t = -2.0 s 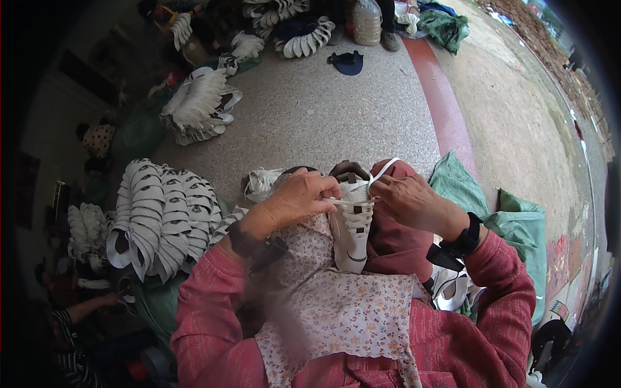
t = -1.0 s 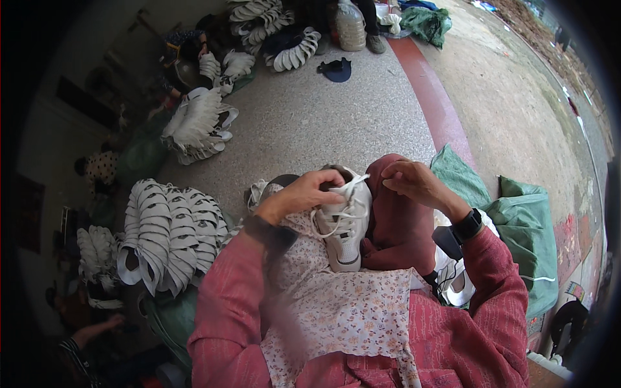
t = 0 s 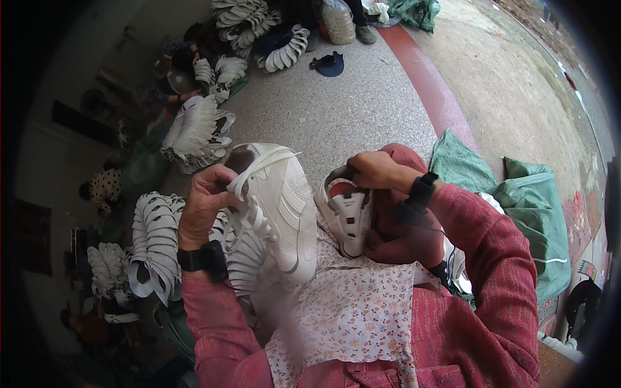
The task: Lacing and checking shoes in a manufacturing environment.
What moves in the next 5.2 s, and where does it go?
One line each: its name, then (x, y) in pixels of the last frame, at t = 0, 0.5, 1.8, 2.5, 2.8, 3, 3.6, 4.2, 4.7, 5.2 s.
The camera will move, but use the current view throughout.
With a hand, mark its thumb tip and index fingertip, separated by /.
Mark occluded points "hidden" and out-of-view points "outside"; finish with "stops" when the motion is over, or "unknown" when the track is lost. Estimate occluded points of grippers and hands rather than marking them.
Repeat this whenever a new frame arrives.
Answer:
unlaced white sneaker upper: (347, 213) (450, 152) (356, 214) (358, 216) (359, 213) (364, 218) (362, 215) stops
clear plastic bag of shoelaces: hidden hidden hidden (449, 224) (449, 224) (449, 224) (442, 220) (462, 220) (456, 208) (447, 214)
left hand: (241, 198)/(237, 185) (247, 180)/(248, 167) (346, 197)/(337, 167) (360, 217)/(342, 170) (360, 220)/(340, 168) (362, 214)/(363, 172) (362, 208)/(368, 176) (366, 216)/(367, 178) stops
right hand: (360, 179)/(357, 172) (430, 122)/(419, 111) (357, 165)/(355, 164) (352, 178)/(352, 163) (441, 162)/(431, 159) (485, 211)/(481, 214) (446, 223)/(445, 220) (472, 180)/(467, 185) (464, 214)/(462, 218) (433, 261)/(433, 261)

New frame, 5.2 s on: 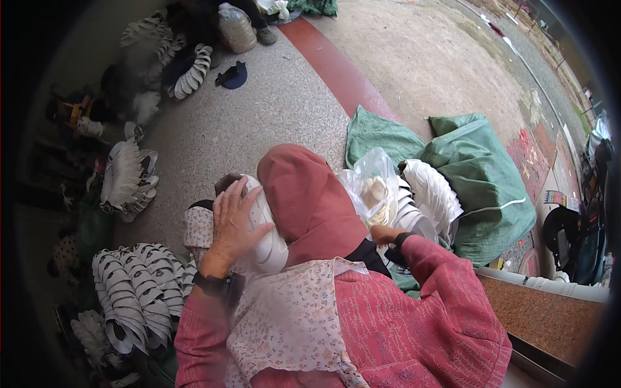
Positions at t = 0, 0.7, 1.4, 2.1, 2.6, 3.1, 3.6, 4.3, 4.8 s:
clear plastic bag of shoelaces: (372, 192) (367, 190) (375, 204) (372, 193) (365, 191) (372, 185) (383, 185) (373, 202) (373, 202)
loose white shoelace: hidden hidden hidden hidden hidden hidden hidden (486, 130) (489, 91)
right hand: (374, 241)/(374, 241) (367, 192)/(362, 188) (376, 236)/(373, 235) (375, 197)/(377, 191) (366, 167)/(368, 168) (373, 174)/(376, 175) (388, 167)/(390, 169) (561, 65)/(532, 44) unknown

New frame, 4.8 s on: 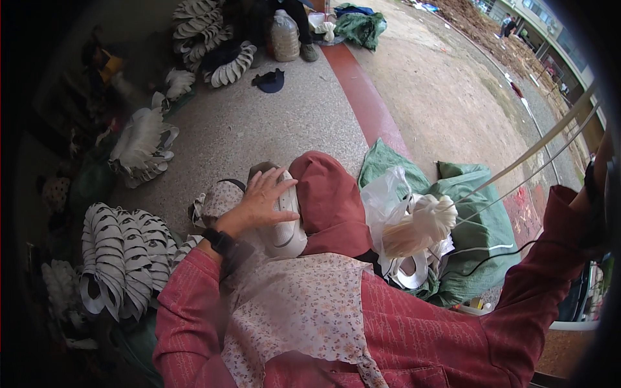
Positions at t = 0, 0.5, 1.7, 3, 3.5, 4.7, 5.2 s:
clear plastic bag of shoelaces: (393, 211) (393, 211) (373, 212) (369, 187) stops
loose white shoelace: (494, 136) (497, 120) (252, 128) (265, 177) (246, 192) (292, 250) (295, 250)
left hand: (297, 218)/(296, 182) (442, 217)/(442, 199) (258, 100)/(257, 93) (202, 183)/(207, 217) (123, 238)/(130, 252) (259, 189)/(253, 175) (265, 193)/(259, 175)

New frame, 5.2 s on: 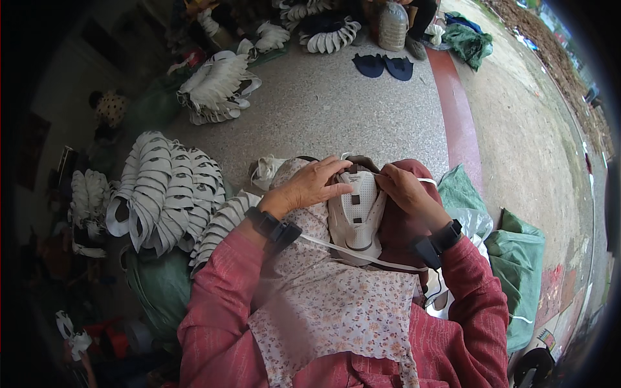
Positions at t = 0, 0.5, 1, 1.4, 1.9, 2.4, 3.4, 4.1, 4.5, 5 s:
loose white shoelace: (359, 256) (366, 261) (363, 257) (367, 258) (353, 250) (352, 251) (367, 260) (367, 260) (372, 260) (355, 247)
left hand: (353, 189)/(350, 165) (368, 184)/(363, 164) (354, 185)/(353, 170) (364, 181)/(361, 171) (326, 169)/(331, 163) (317, 163)/(321, 154) (357, 228)/(357, 220) (357, 229)/(357, 221) (355, 227)/(358, 219) (356, 220)/(356, 218)
right hand: (380, 179)/(384, 180) (379, 175)/(382, 174) (372, 179)/(377, 176) (383, 185)/(385, 177) (389, 181)/(387, 185) (396, 207)/(394, 207) (379, 228)/(378, 224) (378, 233)/(375, 225) (382, 225)/(380, 221) (376, 220)/(372, 215)

